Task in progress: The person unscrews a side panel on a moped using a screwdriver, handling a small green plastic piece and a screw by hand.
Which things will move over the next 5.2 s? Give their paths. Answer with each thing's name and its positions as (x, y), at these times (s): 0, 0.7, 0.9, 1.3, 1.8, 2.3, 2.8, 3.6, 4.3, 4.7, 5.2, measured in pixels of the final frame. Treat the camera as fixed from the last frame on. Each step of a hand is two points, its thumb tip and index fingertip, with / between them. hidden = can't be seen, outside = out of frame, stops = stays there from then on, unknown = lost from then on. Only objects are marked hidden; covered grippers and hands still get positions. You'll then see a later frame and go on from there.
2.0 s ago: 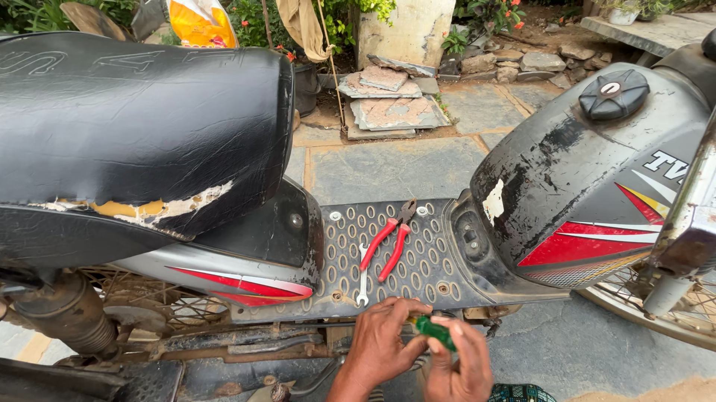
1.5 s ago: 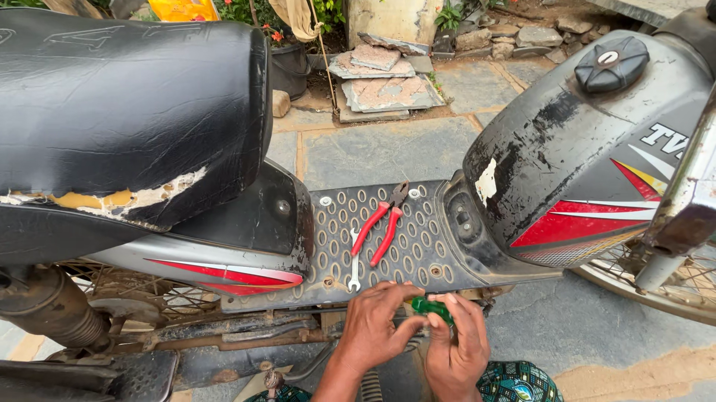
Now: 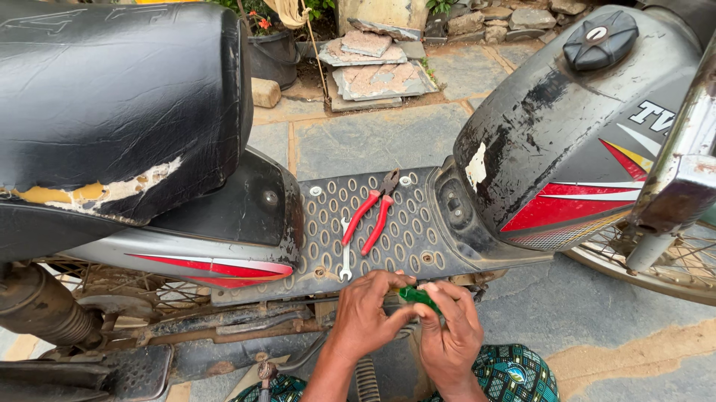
green-handled screwdriver: (415, 296) (416, 291) (420, 294) (415, 300) (416, 308) (397, 320) (396, 316) (489, 358) (475, 311) (485, 315) (465, 298)
left hand: (419, 308)/(401, 284) (413, 298)/(410, 277) (418, 303)/(414, 277) (411, 306)/(408, 282) (412, 306)/(404, 292) (407, 311)/(412, 288) (408, 312)/(415, 281) (445, 332)/(442, 307) (455, 323)/(469, 313) (428, 299)/(436, 300) (438, 289)/(448, 281)
right hand: (418, 306)/(430, 283) (424, 305)/(435, 282) (424, 306)/(437, 284) (416, 314)/(434, 285) (410, 324)/(432, 309) (387, 327)/(386, 321) (375, 332)/(396, 318) (501, 376)/(535, 392) (480, 322)/(499, 310) (498, 325)/(518, 322) (468, 311)/(478, 303)

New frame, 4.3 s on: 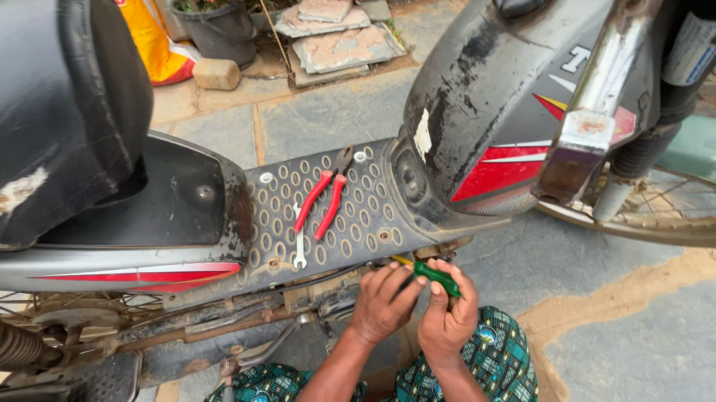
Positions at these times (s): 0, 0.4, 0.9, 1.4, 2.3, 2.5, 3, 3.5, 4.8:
green-handled screwdriver: (430, 274) (439, 276) (419, 263) (434, 260) stops
left hand: (413, 288)/(423, 277) (389, 267)/(399, 267) (398, 257)/(408, 248) (409, 256)/(421, 250) (404, 258)/(420, 248) (403, 254)/(414, 249) (408, 253)/(420, 250) (400, 256)/(417, 251) (405, 255)/(412, 251)
right hand: (435, 283)/(452, 269) (451, 285)/(470, 279) (423, 275)/(430, 266) (448, 267)/(466, 248) (432, 268)/(454, 248) (443, 275)/(460, 250) (453, 271)/(460, 250) (446, 270)/(459, 252) (457, 281)/(464, 261)

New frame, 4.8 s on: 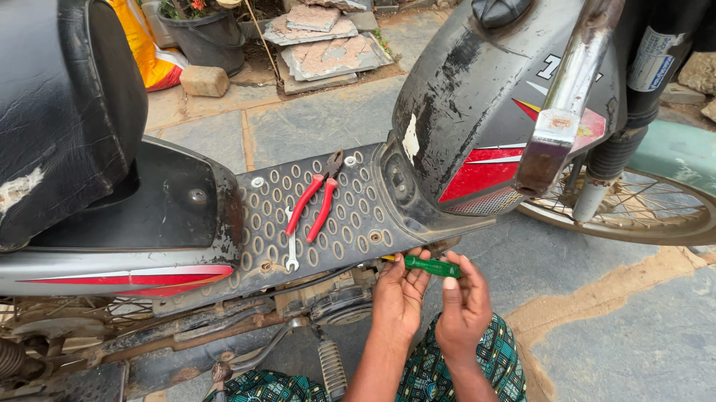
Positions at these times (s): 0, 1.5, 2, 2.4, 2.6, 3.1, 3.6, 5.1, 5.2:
left hand: (397, 257)/(404, 253) (401, 258)/(413, 256) (396, 259)/(407, 255) (400, 258)/(412, 252) (414, 261)/(424, 256) (415, 255)/(425, 251) (409, 254)/(422, 250) (407, 261)/(419, 254) (408, 260)/(419, 256)
right hand: (447, 280)/(454, 261) (448, 280)/(450, 265) (444, 278)/(450, 260) (448, 280)/(453, 262) (465, 281)/(468, 267) (466, 276)/(468, 263) (458, 271)/(461, 258) (454, 278)/(459, 258) (452, 280)/(460, 259)

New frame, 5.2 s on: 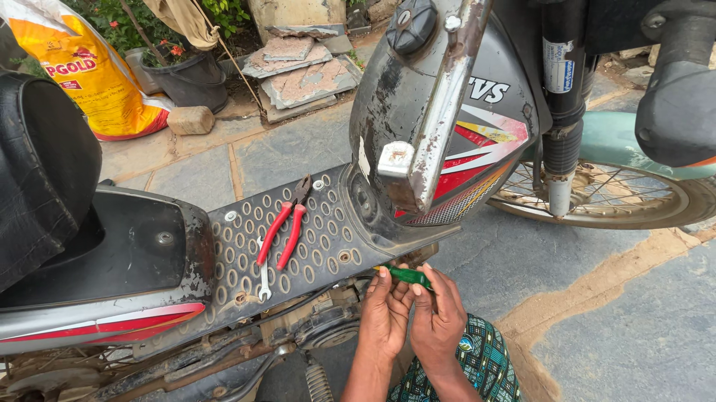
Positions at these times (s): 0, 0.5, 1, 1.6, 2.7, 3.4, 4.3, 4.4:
left hand: (382, 271)/(393, 266) (385, 273)/(397, 266) (398, 281)/(407, 264) (395, 276)/(405, 261) (388, 279)/(397, 271) (383, 271)/(395, 259) stops
right hand: (419, 286)/(424, 265) (421, 286)/(428, 267) (433, 285)/(441, 265) (418, 286)/(437, 269) (426, 287)/(447, 263) (411, 271)/(420, 251) (407, 287)/(416, 257) (408, 283)/(417, 256)

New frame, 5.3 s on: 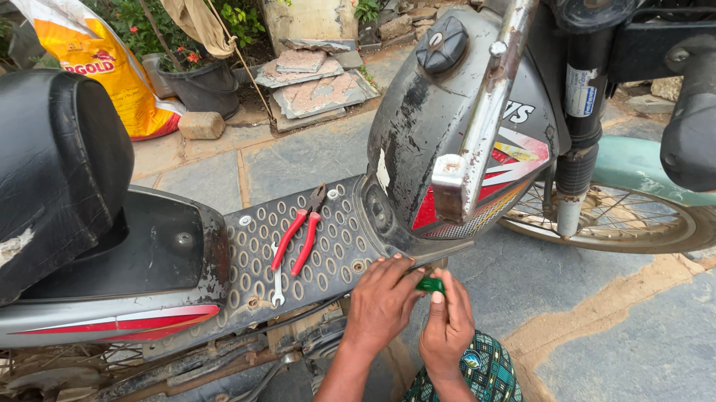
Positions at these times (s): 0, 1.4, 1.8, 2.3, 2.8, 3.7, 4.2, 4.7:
left hand: (422, 293)/(419, 270) (416, 292)/(417, 267) (413, 291)/(412, 273) (416, 295)/(415, 273) (419, 299)/(410, 276) (413, 293)/(407, 280) (414, 292)/(413, 272) (415, 294)/(410, 272)

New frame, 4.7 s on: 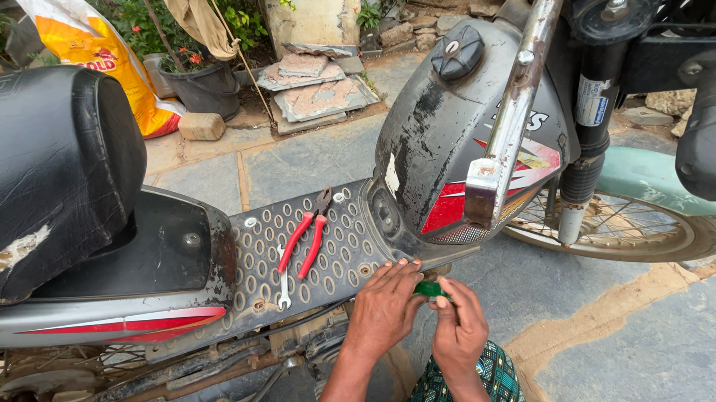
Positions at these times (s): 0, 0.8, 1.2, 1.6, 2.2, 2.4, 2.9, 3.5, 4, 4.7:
green-handled screwdriver: (425, 288) (427, 294) (428, 292) (427, 295) (419, 297) (419, 299) (420, 302) (470, 314) (472, 312) (456, 303)
left hand: (421, 299)/(416, 278) (423, 304)/(418, 285) (425, 303)/(419, 280) (423, 303)/(416, 287) (431, 333)/(416, 321) (412, 315)/(425, 306) (394, 297)/(409, 294) (426, 282)/(441, 274) (443, 298)/(447, 309) (438, 293)/(447, 270)
right hand: (438, 300)/(444, 282) (437, 300)/(445, 285) (440, 301)/(448, 286) (435, 304)/(446, 288) (434, 308)/(446, 300) (434, 301)/(451, 316) (427, 313)/(438, 293) (479, 336)/(500, 326) (474, 331)/(496, 319) (450, 313)/(481, 287)

